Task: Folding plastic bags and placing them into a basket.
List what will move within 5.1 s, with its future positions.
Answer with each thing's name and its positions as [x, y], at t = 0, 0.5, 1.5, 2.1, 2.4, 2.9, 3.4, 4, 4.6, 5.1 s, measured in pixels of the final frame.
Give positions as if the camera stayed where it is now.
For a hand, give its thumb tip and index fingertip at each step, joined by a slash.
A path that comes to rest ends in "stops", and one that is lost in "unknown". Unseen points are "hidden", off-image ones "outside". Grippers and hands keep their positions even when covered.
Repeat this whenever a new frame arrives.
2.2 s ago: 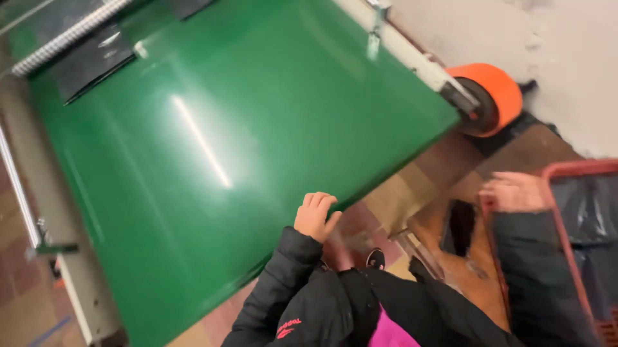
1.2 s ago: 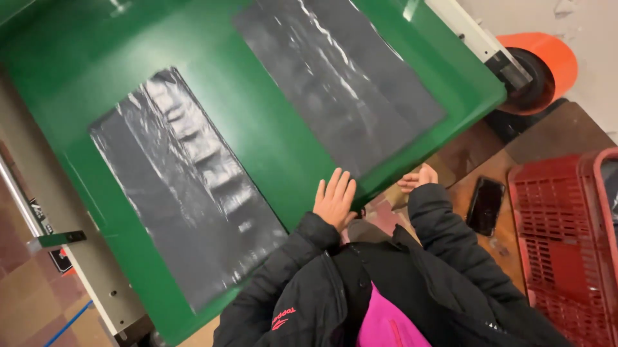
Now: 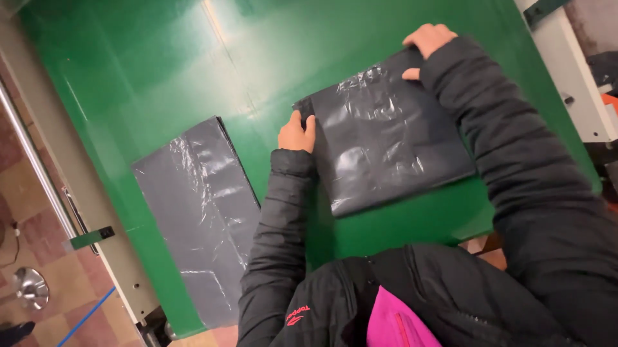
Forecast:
dark gray plastic bag: [386, 135] [385, 132] [412, 154] [414, 166] [417, 225] [380, 220] stops
dark gray plastic bag: [201, 220] [201, 220] [201, 220] [201, 220] [201, 220] [238, 220] [245, 195] [239, 197] [243, 191] [261, 202]
left hand: [313, 116]/[301, 115] [301, 128]/[339, 117] [381, 177]/[384, 173] [380, 155]/[368, 153] [330, 267]/[311, 240] [261, 302]/[243, 278] [162, 190]/[189, 203] [195, 204]/[187, 204] [174, 186]/[195, 178] [244, 239]/[242, 236]
right hand: [407, 73]/[410, 43] [410, 85]/[409, 76] [390, 189]/[376, 183] [436, 161]/[432, 157] [399, 228]/[413, 202] [313, 272]/[294, 267] [267, 160]/[271, 151] [266, 152]/[272, 132] [284, 202]/[277, 200] [258, 241]/[245, 232]

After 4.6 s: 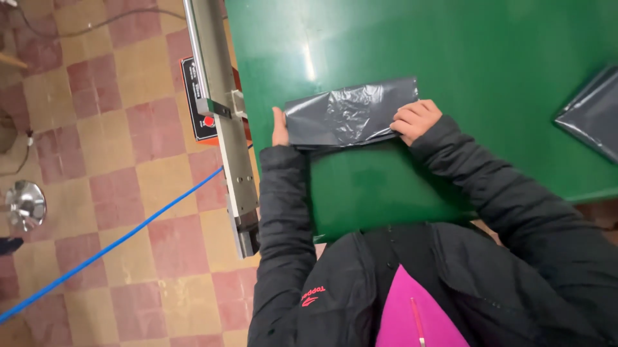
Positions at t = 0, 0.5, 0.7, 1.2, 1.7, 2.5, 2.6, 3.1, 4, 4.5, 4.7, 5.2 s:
dark gray plastic bag: [594, 114] [594, 114] [594, 114] [594, 114] outside outside outside outside hidden hidden hidden hidden
dark gray plastic bag: [351, 116] [374, 127] [373, 140] [373, 133] [550, 67] [538, 89] [587, 110] outside hidden hidden hidden hidden
dark gray plastic bag: hidden hidden hidden hidden hidden hidden hidden hidden [514, 51] [514, 51] [514, 51] [471, 155]
left hand: [277, 110]/[294, 107] [343, 171]/[340, 168] [355, 154]/[355, 155] [355, 125]/[344, 124] [520, 57]/[502, 54] [522, 76]/[524, 62] [574, 101]/[590, 87] outside [453, 190]/[454, 172] [437, 219]/[434, 191] [442, 214]/[444, 186] [444, 211]/[451, 184]
right hand: [401, 129]/[394, 125] [361, 173]/[350, 160] [375, 176]/[366, 167] [385, 146]/[387, 142] [578, 73]/outside [581, 97]/outside outside outside outside [540, 167]/[545, 160] [543, 164]/[547, 159] [512, 179]/[500, 176]

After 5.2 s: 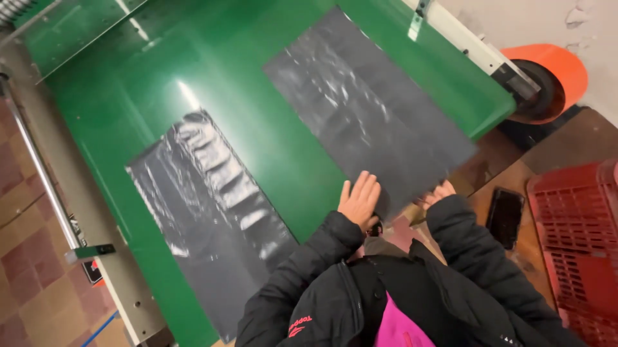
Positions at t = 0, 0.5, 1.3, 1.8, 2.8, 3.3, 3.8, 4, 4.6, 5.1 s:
dark gray plastic bag: [369, 114] [335, 152] [327, 112] [338, 100] [366, 138] [391, 142] [384, 168] stops
dark gray plastic bag: [212, 222] [212, 222] [212, 222] [212, 222] [212, 222] [212, 222] [238, 175] [236, 185] [243, 187] [234, 183]
left hand: [377, 215]/[377, 185] [325, 178]/[328, 169] [335, 143]/[325, 128] [286, 120]/[323, 109] [341, 131]/[347, 145] [343, 168]/[326, 150] [230, 262]/[228, 248] [220, 271]/[222, 259] [189, 175]/[190, 169] [186, 164]/[174, 163]
right hand: [433, 187]/[423, 187] [431, 153]/[427, 135] [356, 92]/[354, 75] [391, 103]/[388, 101] [383, 162]/[381, 158] [405, 166]/[417, 152] [296, 244]/[276, 233] [293, 248]/[273, 242] [253, 151]/[257, 141] [245, 142]/[247, 127]

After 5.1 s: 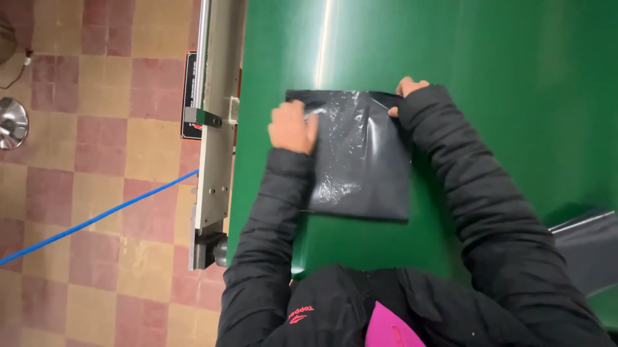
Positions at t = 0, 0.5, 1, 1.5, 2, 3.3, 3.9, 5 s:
dark gray plastic bag: [589, 251] [589, 251] [589, 251] [589, 251] [589, 251] [588, 161] outside hidden
dark gray plastic bag: [352, 154] [367, 152] [378, 176] [399, 206] [405, 204] [581, 158] outside hidden
left hand: [320, 120]/[306, 112] [289, 110]/[329, 115] [319, 169]/[310, 148] [351, 220]/[353, 215] [377, 177]/[361, 171] [543, 135]/[530, 122] outside [415, 299]/[419, 290]
right hand: [392, 113]/[401, 95] [414, 165]/[407, 159] [416, 191]/[412, 187] [360, 226]/[351, 214] [400, 206]/[397, 197] [579, 164]/outside outside [512, 283]/[519, 273]

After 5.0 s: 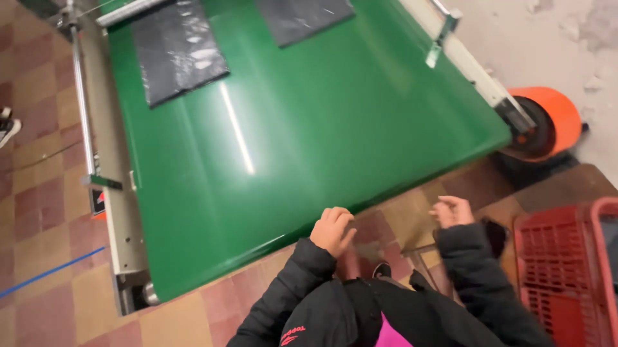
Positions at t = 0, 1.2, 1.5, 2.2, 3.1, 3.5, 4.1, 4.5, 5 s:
dark gray plastic bag: [304, 16] [342, 196] [330, 178] [318, 140] [331, 130] [344, 150] [328, 159] [304, 182] [304, 182]
dark gray plastic bag: [179, 50] [179, 50] [179, 50] [179, 50] [179, 50] [179, 50] [179, 50] [186, 167] [202, 200]
left hand: [353, 229]/[352, 217] [344, 266]/[351, 255] [280, 177]/[280, 172] [312, 156]/[302, 138] [300, 171]/[287, 153] [331, 194]/[330, 192] [326, 154]/[311, 151] [191, 235]/[193, 239] [174, 278]/[173, 283]
right hand: [435, 203]/[438, 195] [465, 211]/[450, 207] [396, 150]/[390, 137] [354, 115]/[355, 99] [383, 152]/[378, 146] [341, 202]/[330, 190] [365, 180]/[365, 176] [302, 257]/[301, 250] [284, 255]/[285, 236]

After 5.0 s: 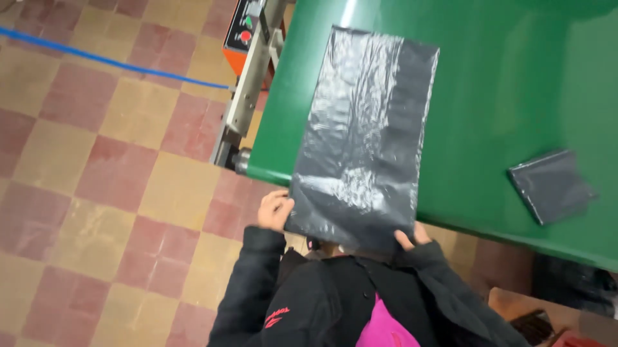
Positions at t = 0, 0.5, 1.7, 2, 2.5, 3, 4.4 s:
dark gray plastic bag: [551, 187] [551, 187] [551, 187] [551, 187] [551, 187] [551, 187] outside
dark gray plastic bag: [365, 143] [371, 135] [359, 149] [361, 147] [359, 167] [349, 162] [497, 201]
left hand: [291, 201]/[288, 205] [332, 94]/[335, 93] [314, 103]/[324, 102] [332, 159]/[333, 141] [353, 141]/[358, 162] [378, 154]/[372, 149] outside
right hand: [398, 229]/[403, 212] [443, 123]/[431, 123] [417, 163]/[413, 159] [410, 178]/[408, 170] [370, 202]/[364, 192] [388, 186]/[391, 182] outside

